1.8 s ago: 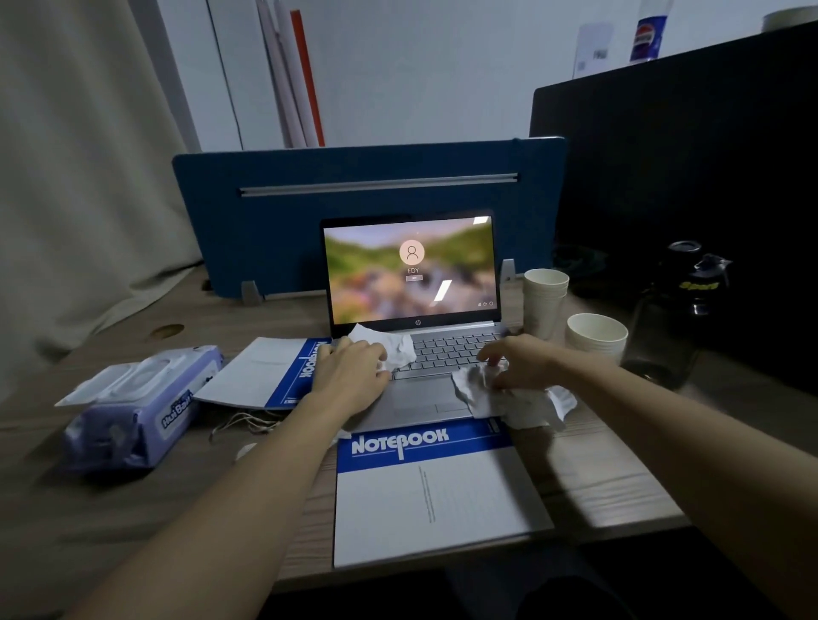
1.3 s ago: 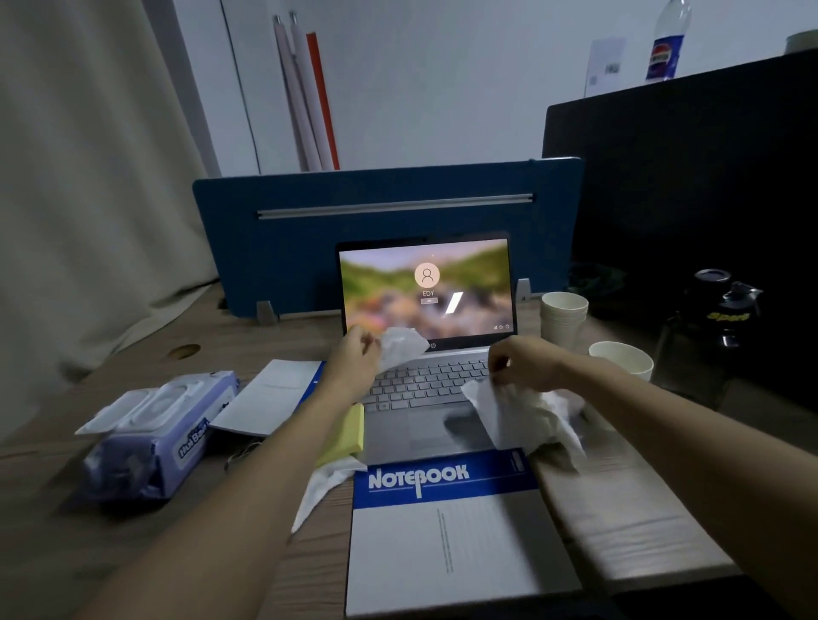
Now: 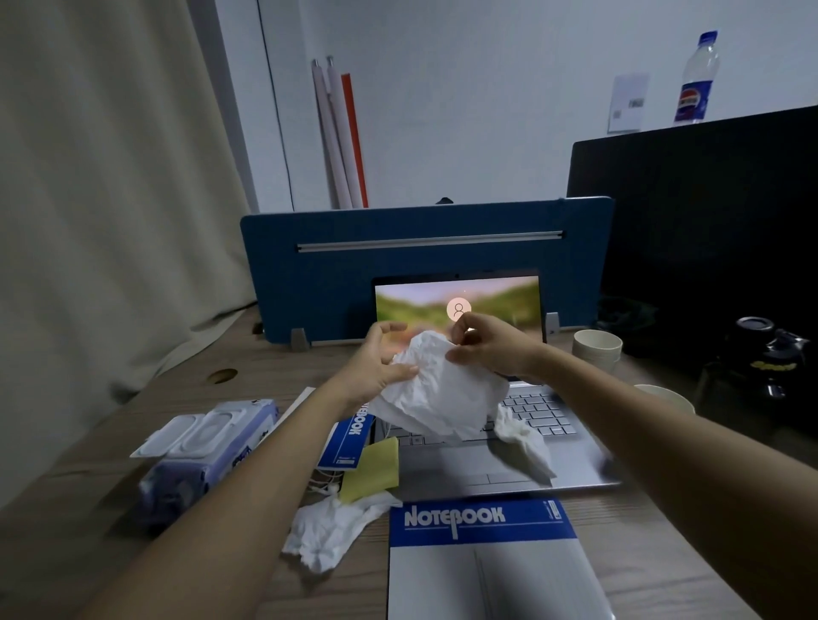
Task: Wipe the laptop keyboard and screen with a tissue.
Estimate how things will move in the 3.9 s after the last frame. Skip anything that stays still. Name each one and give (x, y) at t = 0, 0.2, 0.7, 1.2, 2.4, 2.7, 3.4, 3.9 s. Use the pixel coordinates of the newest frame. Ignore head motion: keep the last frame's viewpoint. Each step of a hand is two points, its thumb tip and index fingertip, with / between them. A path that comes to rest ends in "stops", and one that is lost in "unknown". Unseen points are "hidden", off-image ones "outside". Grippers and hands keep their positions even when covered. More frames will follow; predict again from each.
crumpled white tissue: (396, 401) (407, 396) (428, 396) (417, 406) (374, 424) (334, 407) (289, 431) (356, 435)
crumpled white tissue: (524, 441) (524, 441) (524, 441) (511, 437) (381, 392) hidden hidden hidden
crumpled white tissue: (332, 528) (332, 528) (332, 528) (332, 528) (332, 528) (332, 528) (308, 523) (371, 429)
left hand: (421, 371)/(410, 331) (428, 388)/(429, 347) (420, 366)/(414, 366) (387, 378)/(409, 362) (359, 401)/(365, 382) (319, 397)/(320, 379) (270, 414)/(267, 393) (329, 396)/(340, 393)
right hand: (450, 354)/(456, 346) (450, 354)/(455, 346) (474, 373)/(477, 371) (521, 451)/(507, 426) (408, 400)/(409, 397) (376, 485)/(368, 477) (345, 509)/(343, 509) (389, 396)/(398, 400)

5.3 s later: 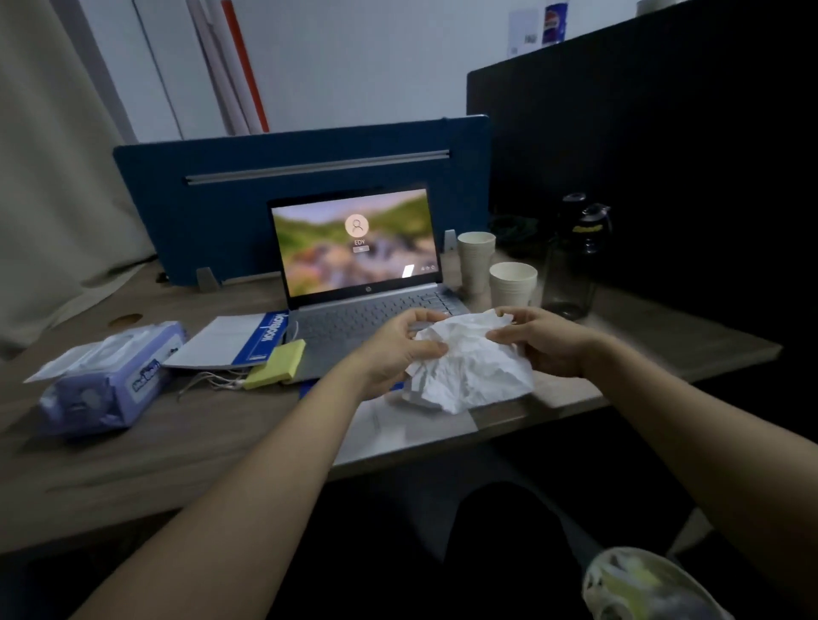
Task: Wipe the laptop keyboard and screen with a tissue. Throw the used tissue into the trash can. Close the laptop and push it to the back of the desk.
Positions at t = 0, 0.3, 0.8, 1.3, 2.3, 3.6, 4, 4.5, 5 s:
crumpled white tissue: (469, 362) (590, 412) (665, 512) (649, 571) (651, 586) (651, 586) hidden hidden hidden
left hand: (447, 352)/(446, 324) (557, 401)/(550, 368) (632, 494)/(631, 460) (616, 548)/(608, 531) (618, 525)/(617, 510) (464, 350)/(469, 342) (326, 281)/(328, 274) (285, 222)/(280, 191) (289, 212)/(284, 190)
right hand: (485, 339)/(473, 330) (603, 388)/(577, 373) (668, 483)/(658, 474) (651, 544)/(656, 533) (640, 527)/(643, 519) (528, 346)/(533, 349) (411, 261)/(412, 251) (366, 210)/(368, 180) (360, 204)/(373, 185)

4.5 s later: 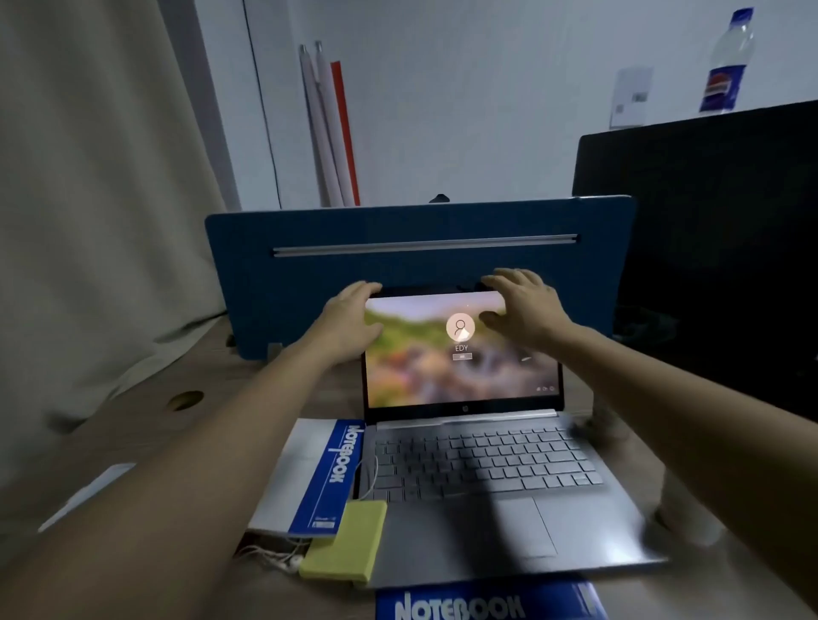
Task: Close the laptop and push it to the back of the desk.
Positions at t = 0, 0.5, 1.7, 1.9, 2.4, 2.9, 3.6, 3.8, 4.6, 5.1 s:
silver HP laptop: (467, 422) (469, 423) (482, 441) (485, 439) (482, 444) (480, 446) (483, 451) (482, 450) (480, 480) (494, 492)
blue and white notebook: (304, 476) (304, 476) (304, 476) (288, 471) (282, 445) (272, 426) (262, 429) stops
yellow sticky note pad: (346, 539) (346, 539) (346, 539) (356, 537) (354, 477) (348, 442) (353, 444) (339, 442) (332, 450) (332, 450)
left hand: (379, 323)/(377, 283) (385, 311)/(381, 280) (348, 526)/(340, 465) (353, 556)/(345, 490) (335, 501)/(324, 456) (303, 468)/(308, 424) (349, 468)/(343, 443) (326, 478)/(330, 444) (354, 467)/(346, 421) (421, 572)/(421, 509)
right hand: (479, 315)/(485, 275) (473, 306)/(489, 279) (511, 403)/(520, 350) (513, 400)/(520, 348) (516, 401)/(521, 345) (517, 403)/(520, 345) (520, 410)/(523, 351) (516, 407)/(521, 350) (534, 472)/(532, 404) (553, 563)/(531, 514)

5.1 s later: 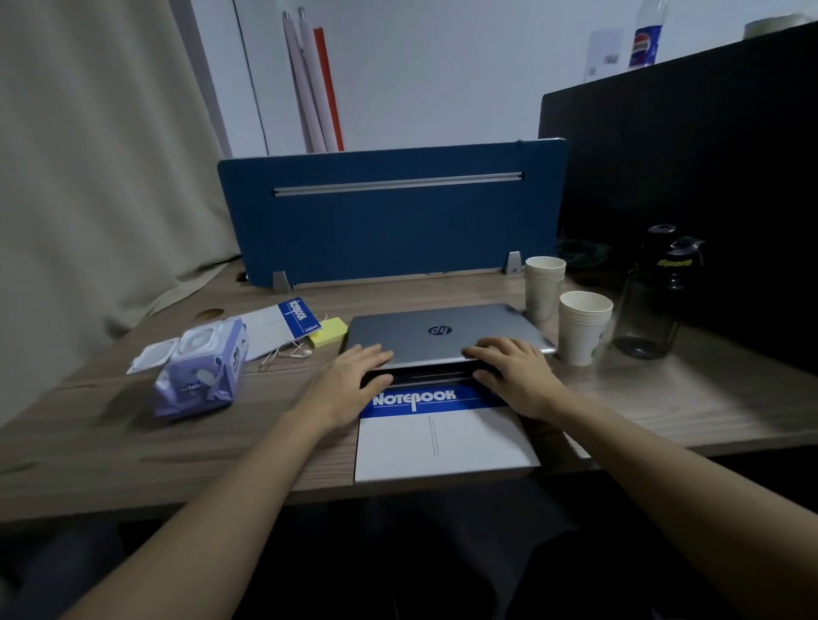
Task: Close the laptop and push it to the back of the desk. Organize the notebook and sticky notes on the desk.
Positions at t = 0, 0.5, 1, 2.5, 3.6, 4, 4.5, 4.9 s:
silver HP laptop: (441, 336) (437, 331) (428, 298) stops
blue and white notebook: (440, 430) (440, 430) (440, 430) (441, 429) (415, 366) stops
left hand: (390, 374)/(391, 345) (375, 369)/(376, 345) (373, 327)/(379, 312) (391, 380)/(392, 382) (377, 360)/(358, 372) (356, 342)/(349, 344) (327, 330)/(297, 317) (301, 318)/(303, 319)
right hand: (476, 369)/(465, 346) (485, 363)/(474, 356) (465, 326)/(455, 318) (483, 367)/(476, 363) (460, 355)/(462, 351) (450, 339)/(452, 336) (433, 326)/(434, 325) (436, 322)/(437, 323)

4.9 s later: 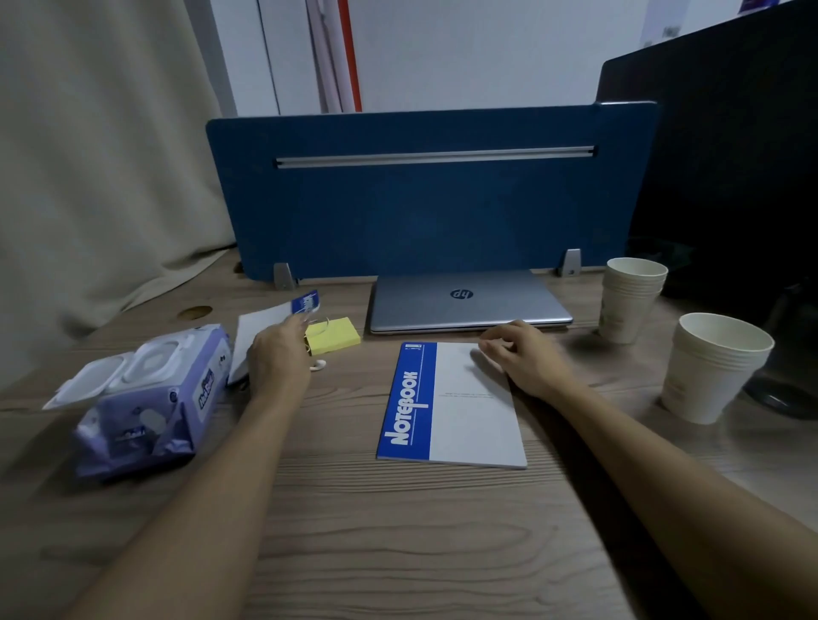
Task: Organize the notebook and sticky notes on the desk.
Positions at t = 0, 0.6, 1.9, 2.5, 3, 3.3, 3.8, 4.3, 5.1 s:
blue and white notebook: (452, 400) (452, 400) (452, 400) (427, 419) (404, 437) (429, 339) (464, 233) (465, 312) (452, 402)
blue and white notebook: (268, 329) (438, 335) (461, 394) (451, 413) (470, 406) (470, 415) (470, 343) (466, 311) (452, 397)
left hand: (301, 327)/(304, 329) (359, 324)/(372, 310) (374, 355)/(379, 349) (412, 370)/(416, 352) (407, 367)/(400, 349) (411, 365)/(416, 367) (406, 325)/(401, 289) (417, 344)/(427, 322) (399, 385)/(407, 373)
right hand: (482, 341)/(480, 342) (496, 353)/(492, 323) (506, 381)/(526, 374) (500, 405)/(518, 404) (499, 384)/(503, 369) (496, 384)/(503, 376) (513, 322)/(518, 335) (511, 330)/(514, 336) (500, 417)/(500, 397)

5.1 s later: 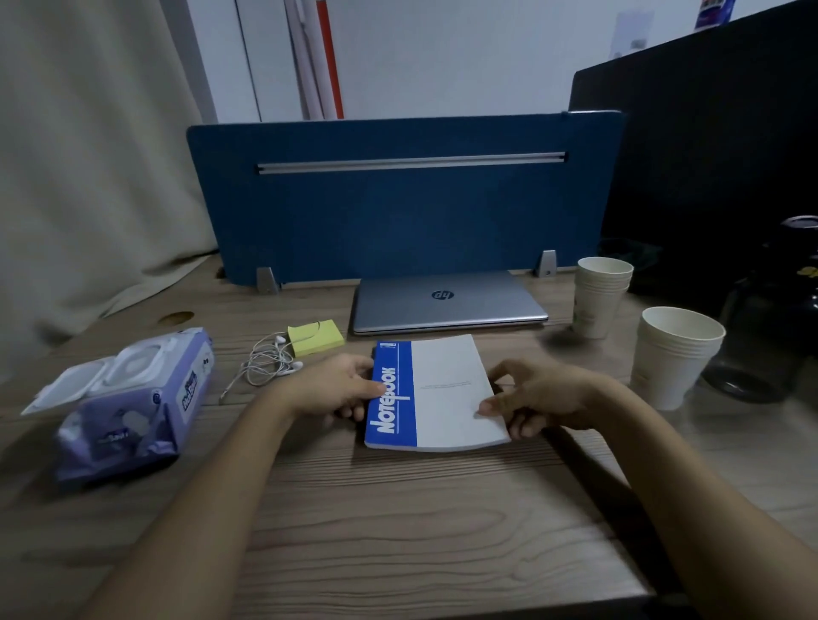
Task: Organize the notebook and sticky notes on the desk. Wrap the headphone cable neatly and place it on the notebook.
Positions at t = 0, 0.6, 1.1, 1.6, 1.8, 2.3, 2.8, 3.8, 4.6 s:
yellow sticky note pad: (316, 336) (316, 336) (319, 331) (339, 317) (416, 359) (412, 369) stops
white wired earphones: (267, 359) (267, 359) (267, 359) (267, 359) (267, 359) (267, 359) (256, 331) (410, 353) (394, 317)
left hand: (382, 384)/(390, 371) (321, 344)/(323, 329) (329, 343)/(303, 317) (342, 332)/(324, 302) (420, 378)/(403, 332) (410, 386)/(400, 343) (261, 351)/(255, 331) (417, 338)/(422, 308) (278, 301)/(297, 292)
right hand: (479, 410)/(479, 392) (474, 358)/(477, 359) (470, 336)/(468, 339) (481, 328)/(476, 332) (488, 329)/(483, 332) (486, 337)/(481, 340) (482, 339)/(478, 342) (433, 342)/(426, 340) (537, 314)/(540, 304)

